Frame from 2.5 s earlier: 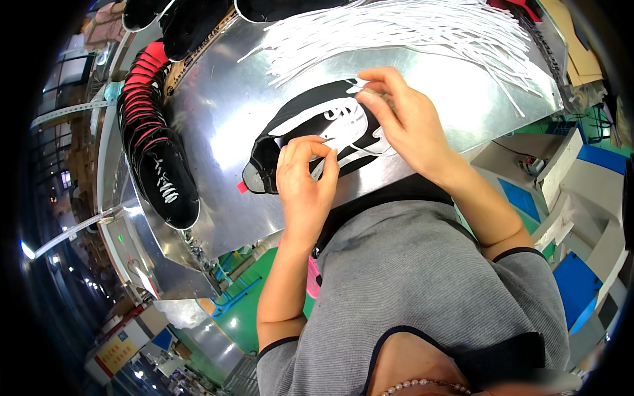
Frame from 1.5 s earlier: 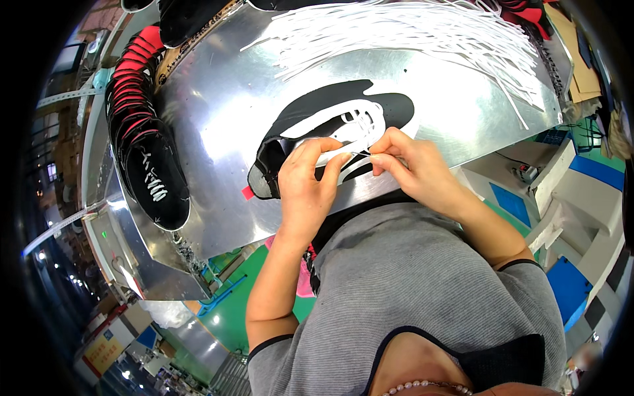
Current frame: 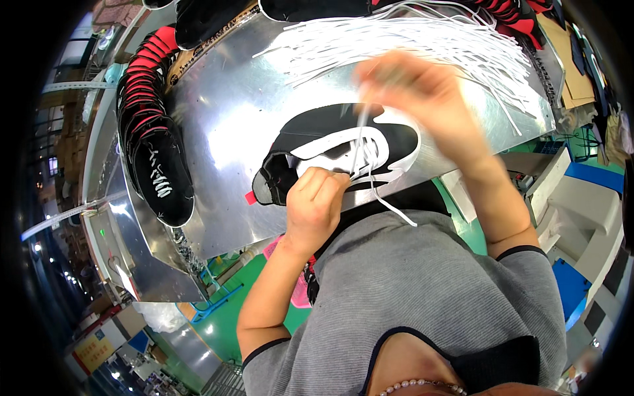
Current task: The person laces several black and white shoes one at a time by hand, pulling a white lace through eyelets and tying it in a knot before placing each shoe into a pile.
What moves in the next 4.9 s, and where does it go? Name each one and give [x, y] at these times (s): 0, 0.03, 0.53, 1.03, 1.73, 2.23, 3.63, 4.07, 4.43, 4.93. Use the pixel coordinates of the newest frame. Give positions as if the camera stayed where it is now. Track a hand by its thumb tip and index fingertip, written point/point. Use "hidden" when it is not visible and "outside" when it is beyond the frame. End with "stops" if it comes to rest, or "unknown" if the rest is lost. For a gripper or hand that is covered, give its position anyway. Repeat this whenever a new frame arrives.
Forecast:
black and white shoe upper: [335, 153] [335, 152] [324, 164] [332, 160] [327, 149] [339, 148] [333, 147] [335, 145] [348, 150] [347, 141]
white shoelace: [364, 153] [367, 147] [359, 167] [364, 169] [363, 173] [352, 175] [363, 160] [348, 159] [379, 149] [370, 142]
small lacing hook tool: [394, 77] [422, 44] [347, 130] [366, 144] [355, 154] hidden [354, 140] [378, 129] [397, 121] [400, 86]
left hand: [346, 183]/[345, 180] [346, 184]/[344, 180] [341, 154]/[316, 140] [344, 160]/[320, 139] [325, 144]/[313, 124] [324, 144]/[312, 119] [339, 150]/[317, 129] [332, 152]/[322, 124] [347, 144]/[333, 119] [326, 159]/[303, 126]
right hand: [367, 106]/[357, 88] [377, 79]/[367, 59] [335, 136]/[332, 132] [360, 149]/[362, 141] [358, 158]/[362, 151] [365, 174]/[354, 154] [360, 143]/[367, 141] [344, 141]/[348, 133] [392, 125]/[392, 119] [391, 92]/[390, 86]

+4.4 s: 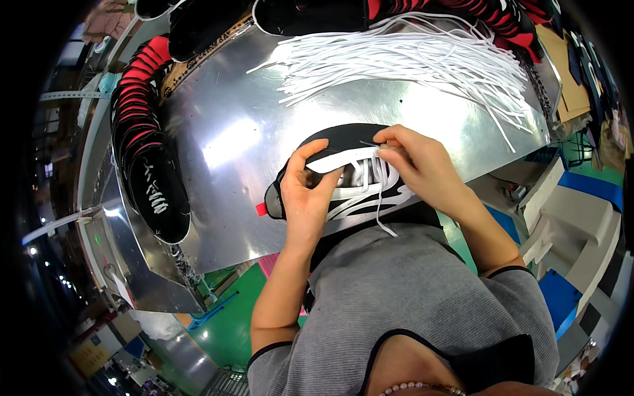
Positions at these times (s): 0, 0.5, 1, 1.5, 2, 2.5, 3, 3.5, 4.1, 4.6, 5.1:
black and white shoe upper: [341, 174] [339, 167] [341, 157] [335, 157] [341, 156] [346, 154] [330, 163] [325, 175] [330, 171] [336, 176] [330, 175]
white shoelace: [371, 174] [362, 167] [369, 154] [367, 150] [363, 139] [364, 140] [353, 168] [356, 187] [363, 178] [364, 174] [351, 171]
small lacing hook tool: [388, 146] [392, 110] [395, 187] [394, 137] [408, 150] [392, 172] [426, 171] hidden hidden [373, 138] [357, 136]
left hand: [339, 168]/[325, 144] [319, 186]/[295, 152] [357, 185]/[347, 177] [359, 181]/[351, 160] [365, 175]/[350, 165] [366, 174]/[352, 168] [345, 186]/[344, 186] [343, 192]/[345, 187] [348, 196]/[346, 193] [326, 163]/[314, 141] [325, 158]/[315, 150]
right hand: [383, 150]/[384, 143] [383, 117]/[382, 110] [376, 195]/[378, 194] [373, 144]/[369, 138] [401, 160]/[401, 145] [387, 177]/[394, 167] [414, 182]/[420, 168] [363, 175]/[357, 162] outside [356, 162]/[354, 153] [343, 162]/[340, 154]

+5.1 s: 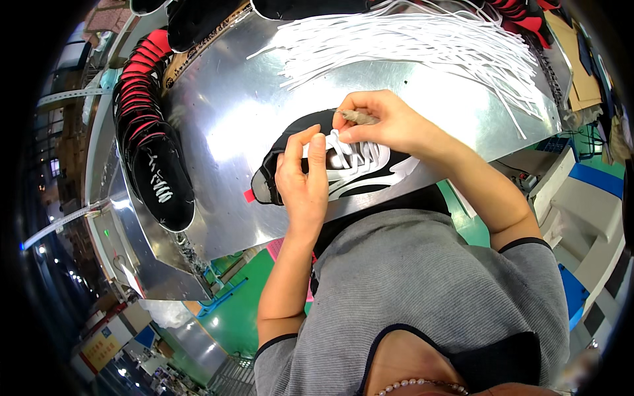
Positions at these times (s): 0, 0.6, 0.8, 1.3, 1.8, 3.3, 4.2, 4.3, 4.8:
black and white shoe upper: [332, 158] [329, 153] [329, 153] [331, 152] [331, 153] [337, 151] [336, 140] stops
white shoelace: [352, 153] [354, 149] [364, 149] [364, 152] [364, 153] [350, 147] [356, 135] stops
small lacing hook tool: [358, 117] [360, 113] [363, 114] [374, 129] [371, 129] [364, 166] [401, 161] [380, 161] [383, 151]
left hand: [325, 141]/[316, 133] [342, 140]/[320, 126] [347, 144]/[322, 129] [342, 145]/[320, 132] [342, 147]/[320, 133] [345, 154]/[320, 121] [335, 179]/[325, 156] [337, 172]/[330, 153] [350, 159]/[333, 150]
right hand: [343, 144]/[340, 136] [343, 127]/[342, 117] [356, 124]/[358, 114] [371, 130]/[374, 126] [367, 132]/[372, 128] [362, 158]/[347, 154] [379, 170]/[375, 161] [362, 170]/[365, 166] [364, 155]/[368, 144]

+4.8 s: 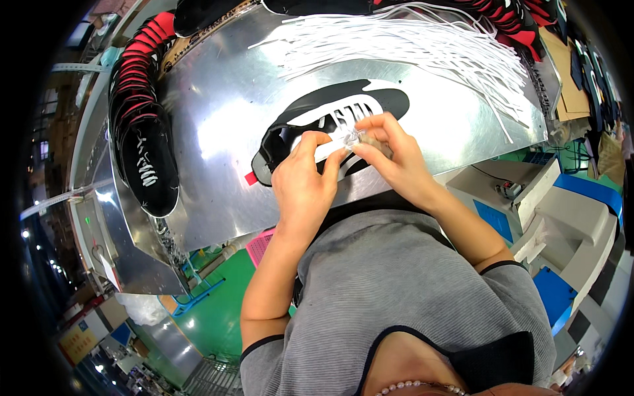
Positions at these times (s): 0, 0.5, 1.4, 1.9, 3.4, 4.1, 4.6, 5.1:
black and white shoe upper: [327, 131] [323, 125] [347, 157] [342, 158] hidden hidden hidden hidden
white shoelace: [351, 123] [341, 115] [367, 146] [362, 154] hidden hidden hidden hidden
black and white shoe upper: hidden hidden hidden hidden hidden [254, 155] [254, 154] [260, 139]
white shoelace: hidden hidden hidden hidden [147, 104] [360, 175] [306, 143] [312, 147]
small lacing hook tool: [374, 144] [373, 122] [369, 88] [374, 94] [210, 66] [392, 166] [300, 111] [313, 115]
left hand: [342, 150]/[325, 140] [342, 156]/[335, 142] [333, 160]/[334, 166] [332, 180]/[336, 181] [263, 42]/[242, 24] [336, 136]/[328, 116] [256, 148]/[251, 149] [269, 125]/[296, 126]
right hand: [356, 146]/[360, 136] [351, 147]/[358, 145] [367, 92]/[365, 91] [362, 98]/[365, 95] [176, 99]/[176, 99] [381, 195]/[371, 188] [284, 119]/[286, 125] [290, 125]/[292, 130]

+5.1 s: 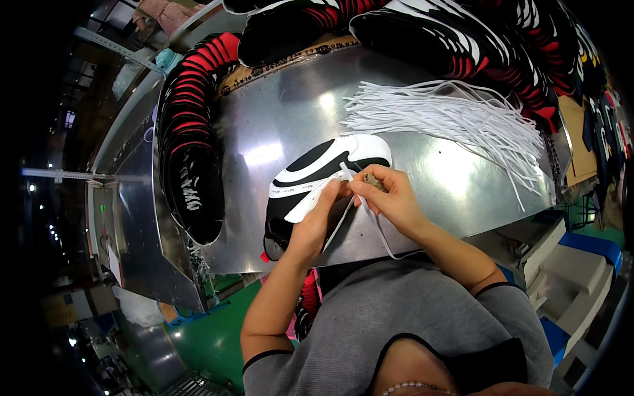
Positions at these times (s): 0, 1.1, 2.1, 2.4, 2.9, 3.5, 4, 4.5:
black and white shoe upper: [319, 190] [330, 211] [328, 179] [321, 183] [326, 184] [336, 198] [340, 191] [342, 193]
white shoelace: [365, 206] [371, 251] [368, 184] [367, 198] [379, 207] [369, 184] [364, 182] [356, 176]
small lacing hook tool: [371, 180] hidden hidden [380, 190] [443, 243] [379, 148] [379, 199] hidden
left hand: [330, 180]/[350, 183] [335, 213]/[347, 198] [337, 215]/[333, 205] [344, 203]/[341, 193] [339, 201]/[334, 187] [362, 191]/[348, 197] [359, 183]/[344, 192] [355, 202]/[362, 187]
right hand: [351, 185]/[351, 189] [360, 201]/[361, 181] [380, 157]/[382, 144] [360, 203]/[368, 207] [423, 251]/[425, 247] [365, 153]/[368, 138] [379, 202]/[383, 197] [368, 195]/[373, 186]

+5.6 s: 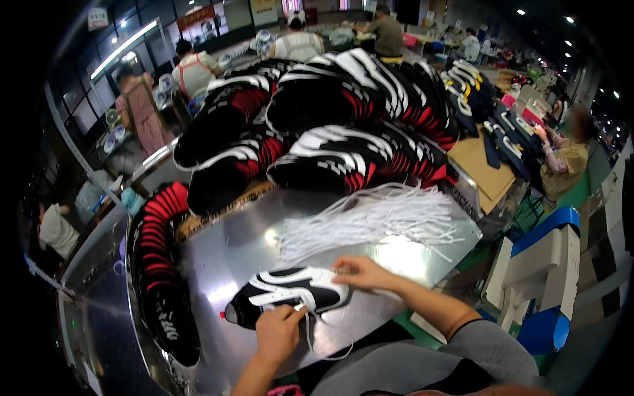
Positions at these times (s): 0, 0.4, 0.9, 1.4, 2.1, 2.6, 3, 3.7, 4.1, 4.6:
black and white shoe upper: [287, 295] [294, 294] [292, 308] [296, 299] [324, 300] [317, 295] [311, 297] [307, 304] stops
white shoelace: [312, 329] [325, 326] [328, 329] [329, 320] [250, 325] [322, 297] [328, 292] [328, 307] [329, 307] [324, 304]
small lacing hook tool: [342, 269] [350, 269] [345, 276] [347, 269] [376, 257] [373, 260] [344, 270] [329, 287] [332, 288] hidden
left hand: [296, 320]/[306, 310] [305, 309]/[305, 302] [307, 310]/[308, 309] [306, 298]/[306, 296] [157, 345]/[156, 345] [299, 291]/[298, 288] [310, 301]/[305, 299] [313, 294]/[310, 295] [314, 299]/[310, 295] [311, 299]/[319, 304]
right hand: [333, 281]/[331, 272] [327, 292]/[332, 261] [327, 291]/[332, 275] [331, 283]/[334, 271] [366, 267]/[363, 260] [355, 269]/[357, 260] [329, 278]/[326, 273] [320, 296]/[322, 277] [329, 293]/[333, 287] [325, 289]/[324, 277]

